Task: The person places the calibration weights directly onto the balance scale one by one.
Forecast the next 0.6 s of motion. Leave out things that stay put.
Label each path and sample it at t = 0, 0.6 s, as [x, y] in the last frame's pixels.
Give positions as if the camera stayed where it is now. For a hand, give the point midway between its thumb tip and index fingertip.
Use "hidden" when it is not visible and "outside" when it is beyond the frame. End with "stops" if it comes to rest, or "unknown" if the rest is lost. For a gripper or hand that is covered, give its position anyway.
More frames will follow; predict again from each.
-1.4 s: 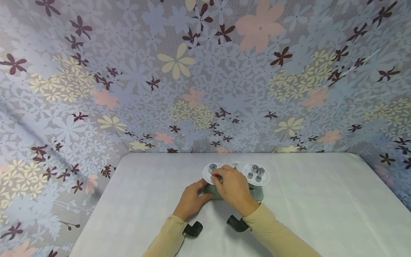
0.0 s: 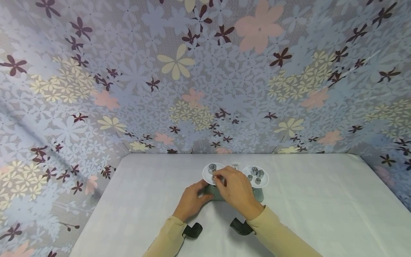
right hand: [219, 176] [235, 179]

